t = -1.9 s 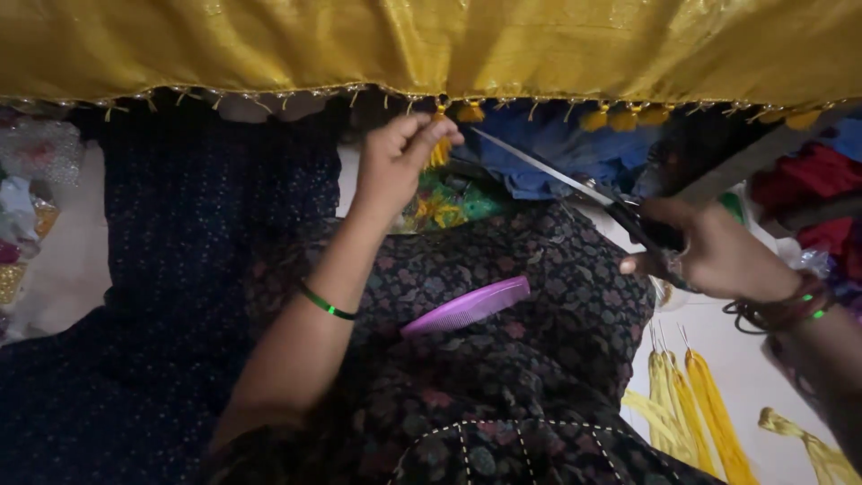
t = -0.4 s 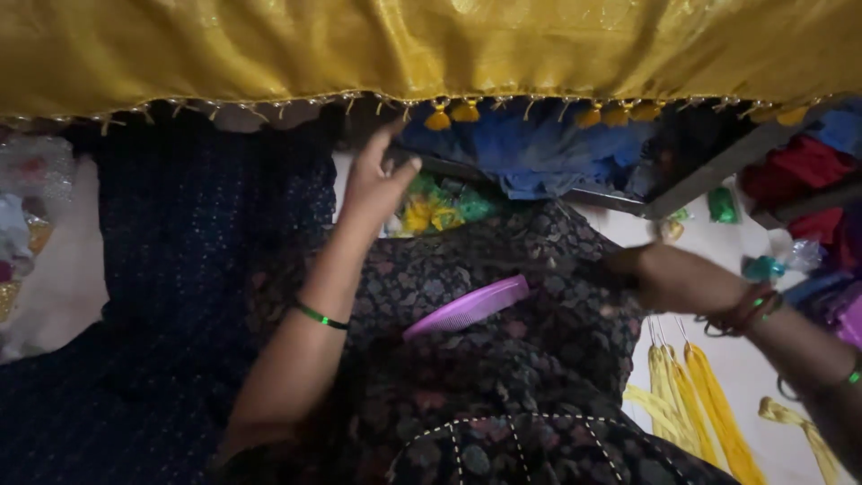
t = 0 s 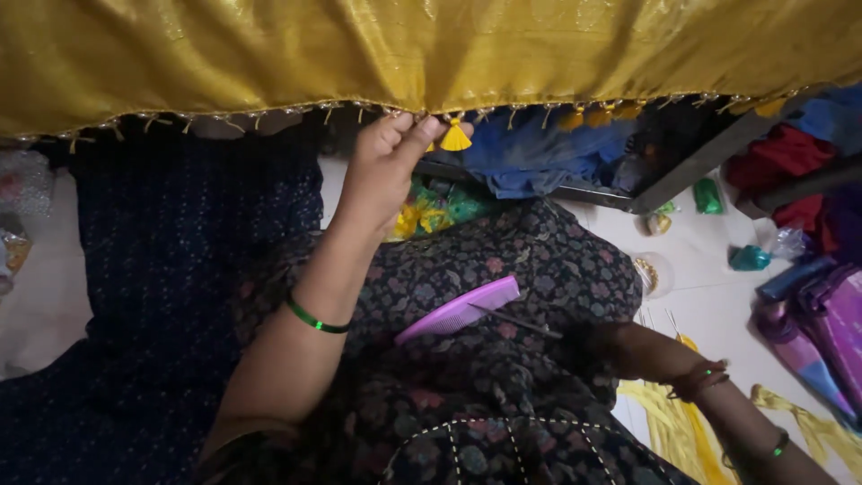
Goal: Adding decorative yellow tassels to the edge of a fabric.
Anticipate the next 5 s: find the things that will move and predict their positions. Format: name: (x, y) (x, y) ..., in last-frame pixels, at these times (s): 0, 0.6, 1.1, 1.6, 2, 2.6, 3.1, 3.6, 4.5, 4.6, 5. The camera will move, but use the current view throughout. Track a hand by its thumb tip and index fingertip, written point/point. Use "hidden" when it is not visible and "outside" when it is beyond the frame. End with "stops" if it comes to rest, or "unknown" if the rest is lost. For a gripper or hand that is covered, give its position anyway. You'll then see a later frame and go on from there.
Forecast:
left hand: (433, 122)/(451, 121) (428, 169)/(406, 125) (454, 235)/(460, 213) (484, 264)/(517, 284) (489, 280)/(469, 315) (487, 280)/(508, 282) (488, 364)/(508, 300) (441, 322)/(459, 299) (416, 166)/(424, 144) (395, 199)/(402, 170) (339, 254)/(340, 236)
right hand: (600, 377)/(582, 353) (529, 308)/(520, 283) (521, 299)/(512, 273) (445, 339)/(436, 271) (440, 375)/(433, 298) (498, 278)/(483, 272) (511, 279)/(494, 309) (446, 324)/(435, 285) (504, 290)/(495, 280) (518, 275)/(510, 264) (556, 250)/(550, 241)

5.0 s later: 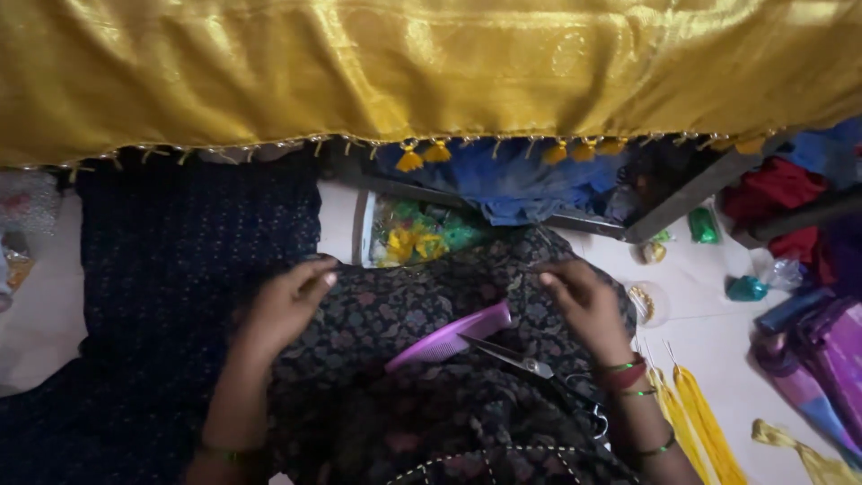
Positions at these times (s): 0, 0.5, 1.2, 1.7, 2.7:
left hand: (332, 278)/(333, 260) (435, 333)/(424, 293) (375, 295)/(377, 294) (401, 264)/(384, 225) (360, 265)/(357, 247)
right hand: (546, 279)/(541, 270) (545, 330)/(552, 320) (536, 334)/(539, 325) (539, 346)/(538, 332) (610, 273)/(606, 266)

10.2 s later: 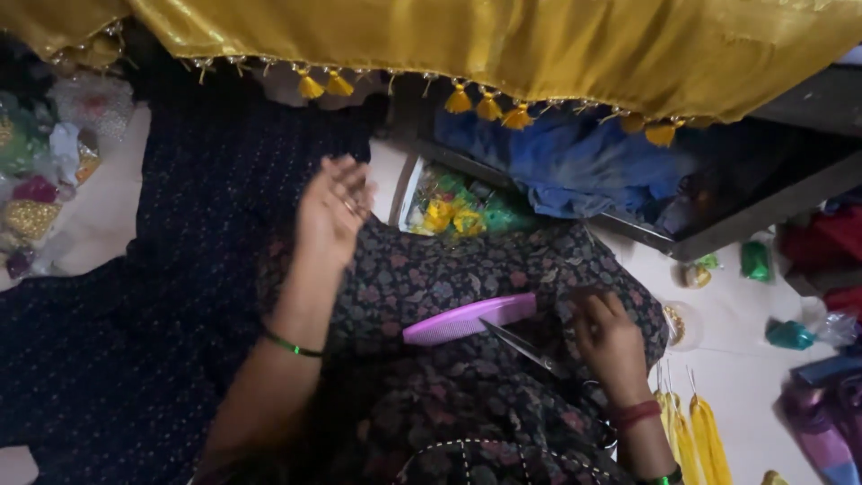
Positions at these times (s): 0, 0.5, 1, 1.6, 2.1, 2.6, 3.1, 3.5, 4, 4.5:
left hand: (327, 165)/(352, 164) (350, 209)/(357, 209) (419, 304)/(419, 294) (319, 273)/(302, 243) (386, 252)/(364, 221) (431, 259)/(410, 256) (445, 254)/(425, 252) (445, 258)/(428, 256) (440, 259)/(425, 256) (436, 257)/(421, 254)
right hand: (577, 312)/(579, 302) (574, 331)/(577, 325) (574, 318)/(575, 307) (594, 323)/(598, 321) (585, 318)/(590, 307) (676, 332)/(673, 322) (646, 382)/(654, 379) (658, 366)/(660, 365) (687, 400)/(689, 404) (712, 406)/(713, 412)

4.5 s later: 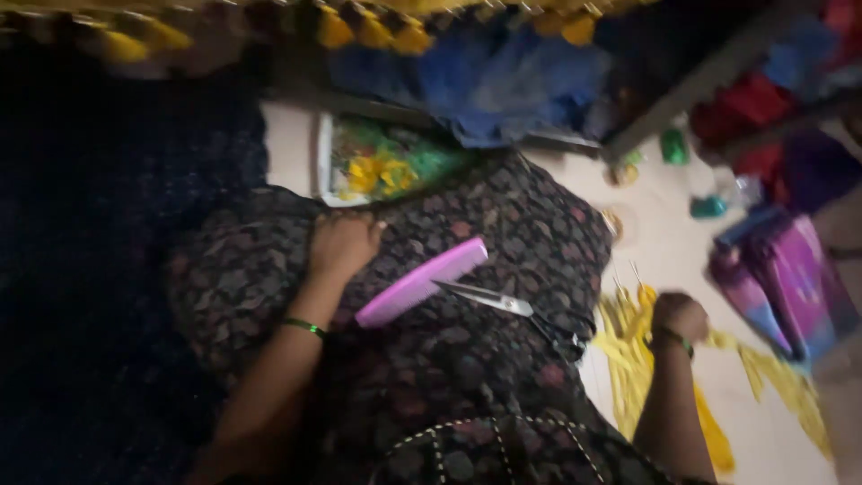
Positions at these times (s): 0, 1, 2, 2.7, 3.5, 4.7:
golden satin fabric with tassels: (364, 5) (364, 5) (364, 5) (364, 5) outside outside
pale yellow thread bundle on a needle: (612, 350) hidden (535, 239) (581, 208) (547, 227) (561, 91)
left hand: (383, 224)/(367, 224) (392, 216)/(374, 218) (457, 302)/(452, 292) (472, 73)/(479, 58) (522, 105)/(529, 93) (535, 79)/(572, 80)
right hand: (669, 298)/(670, 302) (586, 313)/(595, 315) (632, 172)/(630, 166) (576, 161)/(585, 146) (565, 136)/(581, 115) outside

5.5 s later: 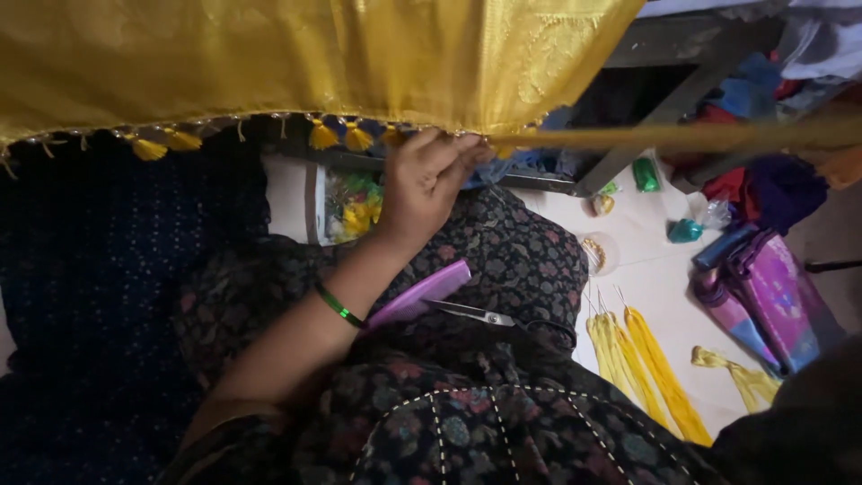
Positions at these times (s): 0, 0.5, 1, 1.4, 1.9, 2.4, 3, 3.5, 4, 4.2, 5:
pink plastic comb: (420, 294) (420, 294) (420, 294) (420, 294) (420, 294) (420, 294) (408, 297) (566, 153) (546, 193) (505, 283) (435, 287)
golden satin fabric with tassels: (330, 59) (346, 59) (308, 55) (293, 46) (293, 101) (302, 88) (313, 73) (300, 78) (304, 64) (312, 54) (317, 6)
pale yellow thread bundle on a needle: (646, 137) (475, 240) (450, 182) (457, 156) (444, 214) (438, 178) (436, 182) (454, 213) (455, 167) (450, 191) (457, 209)
left hand: (474, 152)/(481, 135) (474, 138)/(485, 133) (452, 142)/(469, 146) (448, 152)/(446, 147) (469, 140)/(468, 160) (454, 123)/(459, 121) (458, 121)/(470, 137) (460, 130)/(470, 137) (460, 124)/(471, 133) (468, 129)/(477, 138) (472, 146)/(475, 143)

